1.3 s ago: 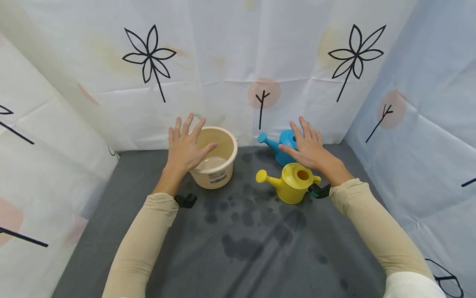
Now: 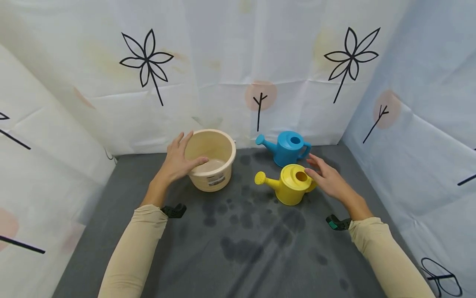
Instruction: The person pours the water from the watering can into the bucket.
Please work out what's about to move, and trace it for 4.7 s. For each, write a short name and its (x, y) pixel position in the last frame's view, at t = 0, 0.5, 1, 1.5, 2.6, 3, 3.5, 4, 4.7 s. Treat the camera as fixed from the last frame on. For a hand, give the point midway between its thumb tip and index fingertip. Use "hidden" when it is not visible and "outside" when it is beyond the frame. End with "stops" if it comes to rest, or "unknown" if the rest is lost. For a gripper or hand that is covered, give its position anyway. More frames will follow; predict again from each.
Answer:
yellow watering can: (292, 185) (292, 185) (292, 185) (292, 184) (285, 183) (285, 177) (279, 170) (266, 163) (257, 159)
left hand: (197, 145) (196, 150) (194, 152) (188, 148) (182, 149) stops
right hand: (308, 161) (312, 171) (312, 177) (309, 180) (302, 179) (304, 173) (299, 165) (284, 158) (273, 151)

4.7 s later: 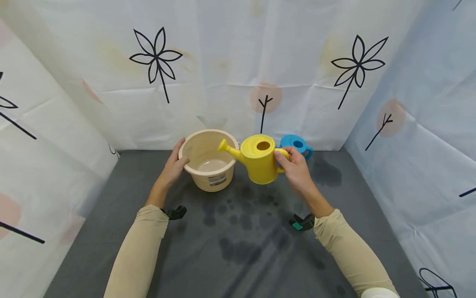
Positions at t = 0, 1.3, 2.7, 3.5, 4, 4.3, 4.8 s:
yellow watering can: (260, 160) (259, 154) (257, 150) stops
right hand: (277, 153) (267, 142) (263, 134) (264, 131) stops

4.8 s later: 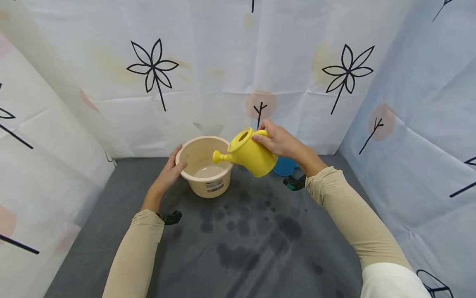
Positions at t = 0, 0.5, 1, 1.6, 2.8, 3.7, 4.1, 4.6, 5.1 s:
right hand: (256, 135) (255, 135) (254, 134) (253, 134) (248, 133) stops

